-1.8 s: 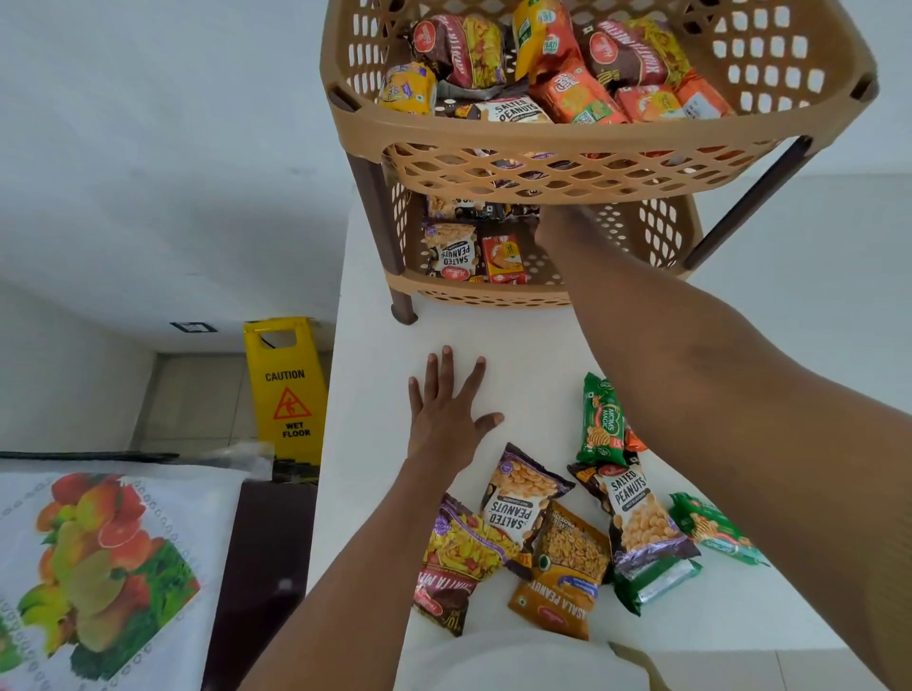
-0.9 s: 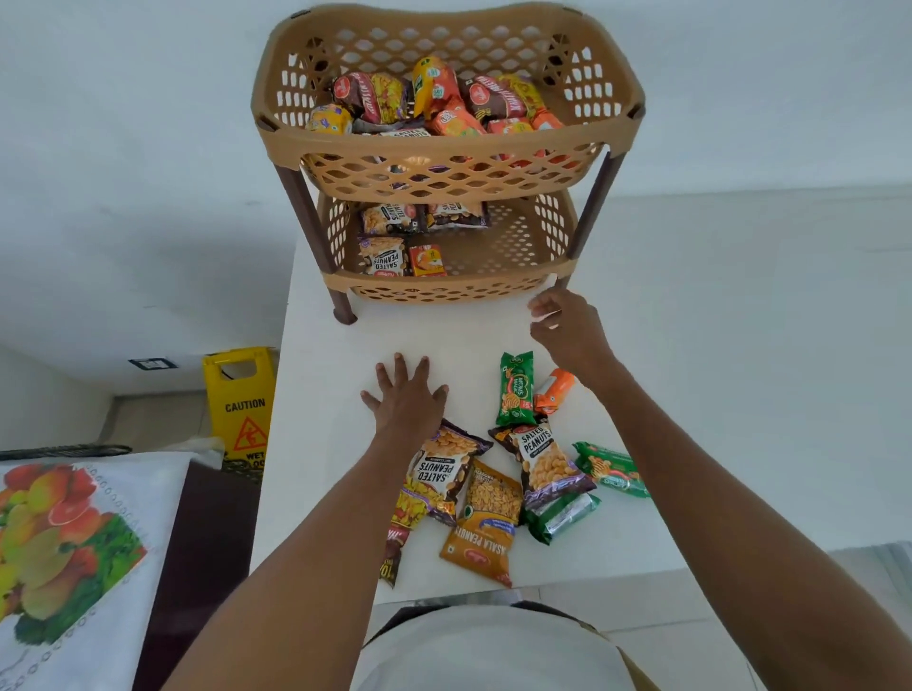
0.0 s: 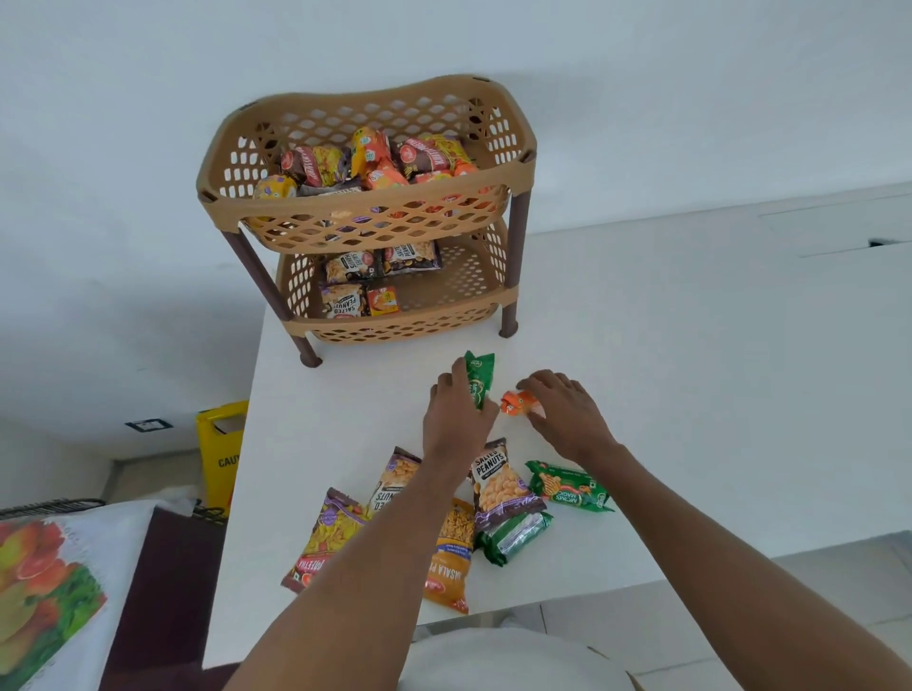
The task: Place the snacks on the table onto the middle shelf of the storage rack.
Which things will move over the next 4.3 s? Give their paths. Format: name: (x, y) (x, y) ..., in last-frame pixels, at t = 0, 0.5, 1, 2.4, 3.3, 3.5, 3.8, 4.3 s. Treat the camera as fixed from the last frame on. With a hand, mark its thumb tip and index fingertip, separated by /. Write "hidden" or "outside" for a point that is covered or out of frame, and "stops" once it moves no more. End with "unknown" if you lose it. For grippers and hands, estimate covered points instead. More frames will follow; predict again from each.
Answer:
green biscuit packet: (479, 378) (404, 266) (417, 296) (398, 285) stops
orange biscuit packet: (517, 403) (440, 265) (439, 286) (427, 288) stops
salted peanuts packet: (500, 484) (500, 484) (500, 484) (500, 484) (502, 455) (498, 431) (495, 427) (485, 417)
green biscuit packet: (570, 487) (570, 487) (570, 487) (570, 487) (568, 480) (551, 452) (541, 425) (525, 418)
left hand: (488, 400)/(462, 362) (418, 270)/(388, 251) (424, 291)/(399, 271) (432, 338)/(432, 316) (503, 465)/(483, 425) (496, 446)/(481, 401) (495, 443)/(469, 398) (482, 435)/(466, 417)
right hand: (530, 409)/(519, 382) (437, 280)/(450, 252) (444, 281)/(448, 261) (463, 346)/(453, 334) (551, 490)/(543, 448) (539, 459)/(541, 423) (531, 426)/(546, 400) (512, 412)/(534, 388)

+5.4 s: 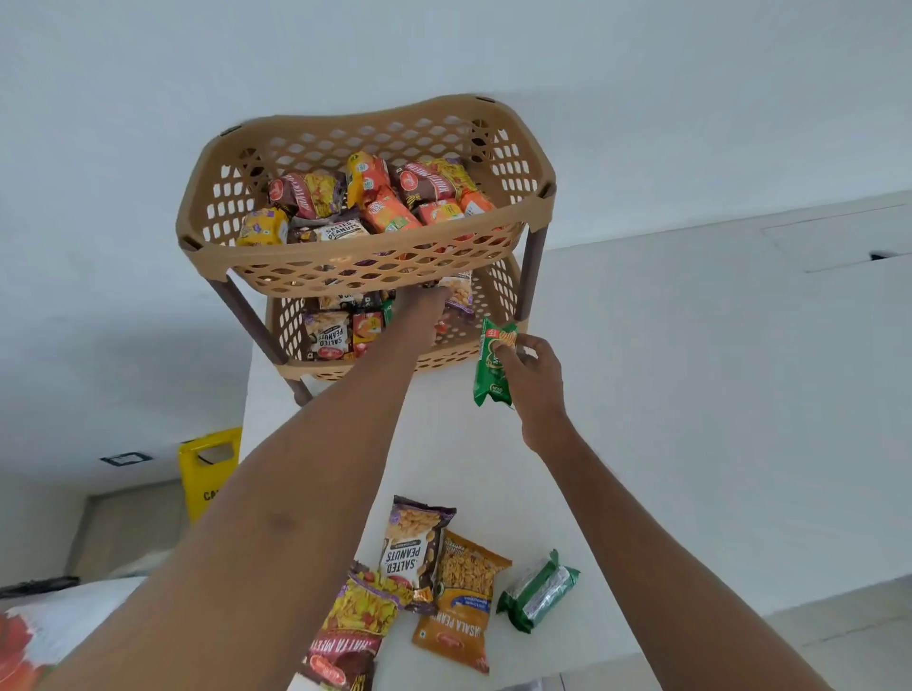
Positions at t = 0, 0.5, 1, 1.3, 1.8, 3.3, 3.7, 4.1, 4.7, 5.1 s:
green biscuit packet: (494, 363) (505, 364) (447, 306) (439, 303) (437, 305) (471, 302) stops
orange masala peanuts packet: (462, 598) (462, 598) (462, 598) (462, 598) (462, 598) (473, 517) (455, 326) (460, 302) (446, 325) (439, 328)
left hand: (448, 293)/(438, 289) (473, 291)/(462, 273) (422, 326)/(432, 314) (412, 335)/(432, 316) (419, 327)/(419, 312) (396, 485)/(388, 459) (408, 484)/(372, 453) (412, 479)/(369, 452) (419, 478)/(372, 451) (422, 478)/(374, 451)
right hand: (499, 344)/(510, 339) (504, 344)/(521, 334) (445, 278)/(462, 260) (439, 294)/(446, 256) (453, 311)/(446, 290) (478, 516)/(478, 483) (464, 331)/(465, 311) (457, 313)/(478, 270) (474, 323)/(460, 282) (446, 321)/(474, 342)

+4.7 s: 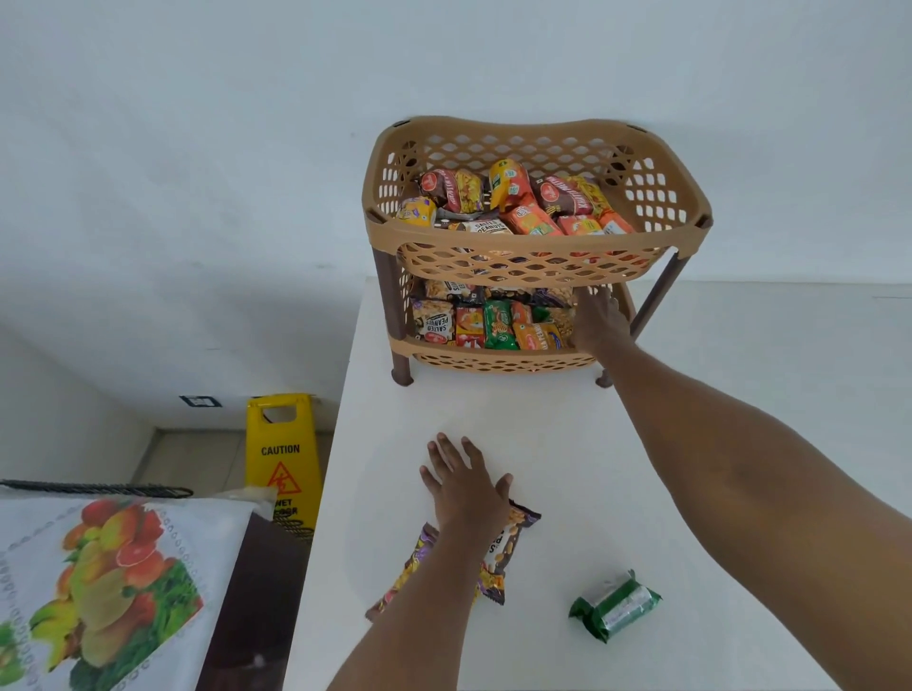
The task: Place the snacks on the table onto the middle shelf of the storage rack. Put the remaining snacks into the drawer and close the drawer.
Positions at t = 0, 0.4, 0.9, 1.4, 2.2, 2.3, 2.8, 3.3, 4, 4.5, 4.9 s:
white drawer: (476, 675) (476, 675) (476, 675) (476, 675) (476, 675) (476, 675) (461, 679) outside outside outside outside
left hand: (504, 472)/(461, 437) (507, 472)/(463, 438) (482, 470)/(461, 440) (453, 491)/(439, 468) (378, 687)/(362, 636) outside/(363, 652) outside/(363, 647) (368, 690)/(361, 637) outside/(363, 646) stops
right hand: (580, 336)/(572, 295) (557, 329)/(578, 353) (580, 372)/(580, 367) (574, 458)/(568, 456) outside outside outside outside outside outside outside

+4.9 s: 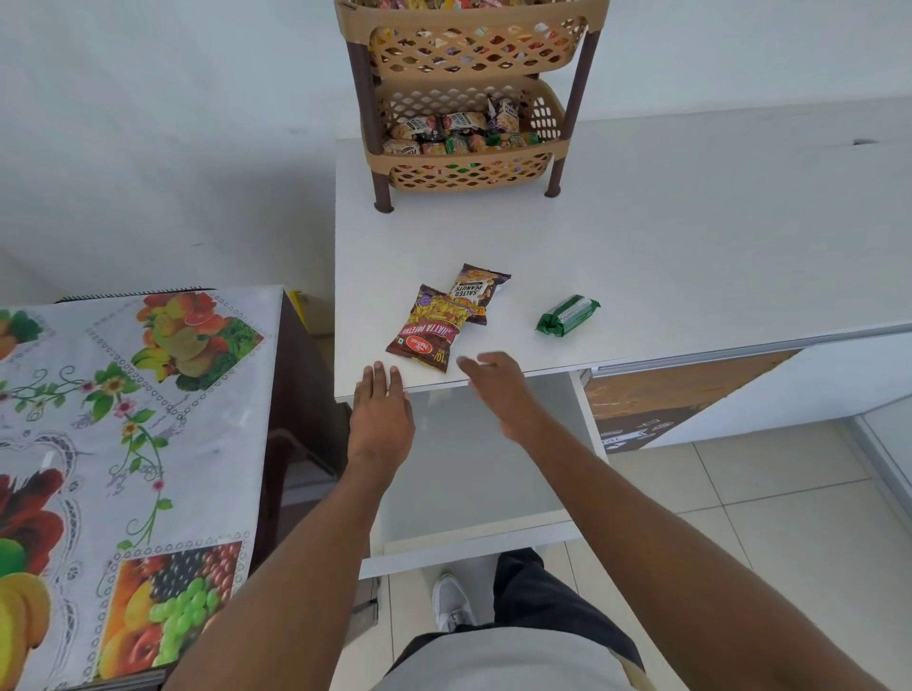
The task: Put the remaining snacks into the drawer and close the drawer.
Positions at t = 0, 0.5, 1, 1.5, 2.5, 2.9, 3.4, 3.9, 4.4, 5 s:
yellow and maroon snack packet: (430, 328) (431, 324) (447, 343) (482, 452) (450, 465) stops
salted peanuts packet: (476, 291) (476, 291) (476, 291) (476, 291) (476, 291) (476, 291) (469, 292) (466, 298) (496, 446) (485, 457)
left hand: (402, 392)/(389, 364) (400, 394)/(389, 365) (398, 395)/(389, 366) (383, 404)/(385, 363) (381, 413)/(385, 369) (399, 368)/(394, 345) (406, 360)/(393, 330) stops
right hand: (457, 360)/(469, 365) (422, 323)/(459, 333) (443, 353)/(459, 337) (479, 457)/(478, 447) (464, 464)/(479, 447) (479, 375)/(477, 380) (469, 280)/(498, 294) (464, 298)/(478, 297) (497, 449)/(485, 436) (488, 455)/(501, 444)

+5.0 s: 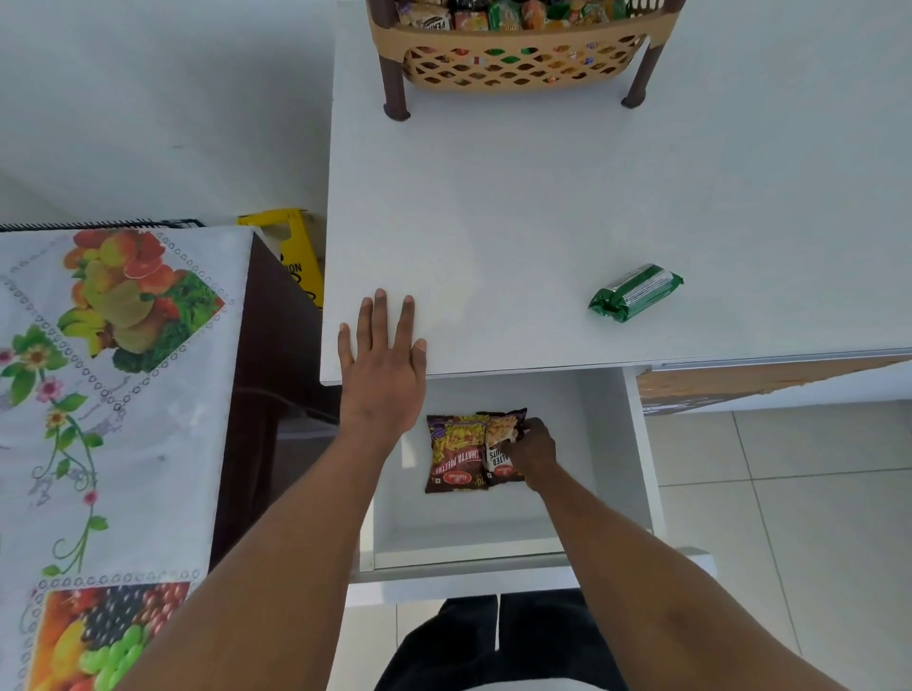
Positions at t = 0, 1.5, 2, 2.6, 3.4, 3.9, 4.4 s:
salted peanuts packet: (503, 447) (516, 469) stops
green biscuit packet: (636, 292) (623, 331) (556, 463) (553, 431) outside stops
white drawer: (513, 580) (513, 580) (513, 580) (513, 580) (513, 580) (508, 569) (502, 488)
left hand: (413, 341)/(400, 298) (414, 341)/(400, 298) (414, 342)/(400, 299) (414, 342)/(400, 300) (417, 347)/(401, 304) (421, 360)/(403, 315) (425, 361)/(411, 315)
right hand: (506, 446)/(523, 432) (600, 346)/(604, 307) (543, 450)/(551, 442) (552, 437)/(561, 428) (516, 488)/(523, 446) (507, 500)/(524, 443) (501, 430)/(516, 375)

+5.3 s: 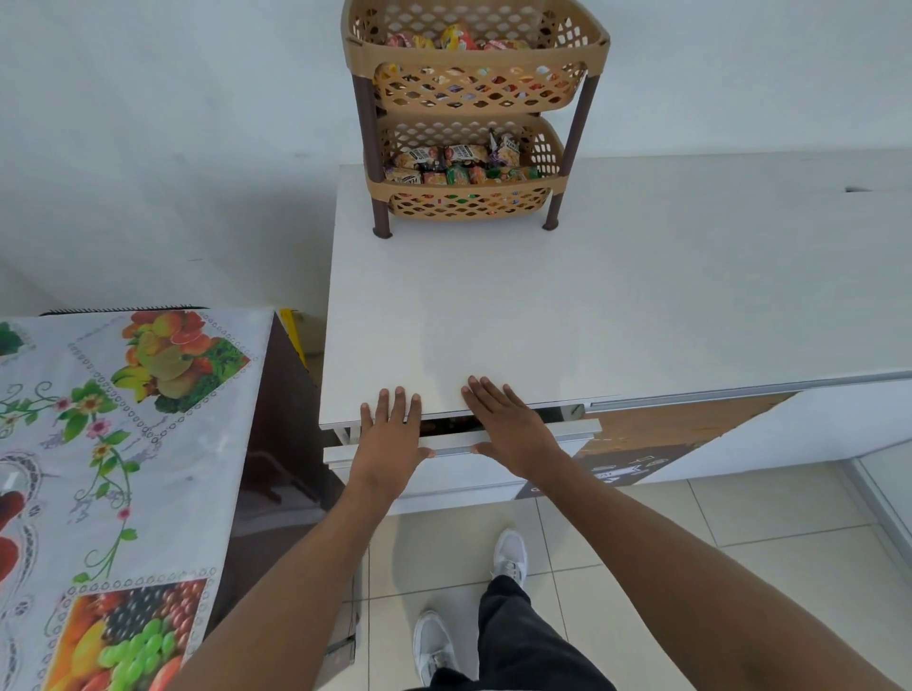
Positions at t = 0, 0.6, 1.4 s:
white drawer: (462, 450) (450, 436) (447, 435)
left hand: (428, 443)/(411, 392) (384, 450)/(409, 397) (426, 415)/(414, 401)
right hand: (472, 440)/(467, 384) (497, 440)/(473, 405) (462, 415)/(469, 398)

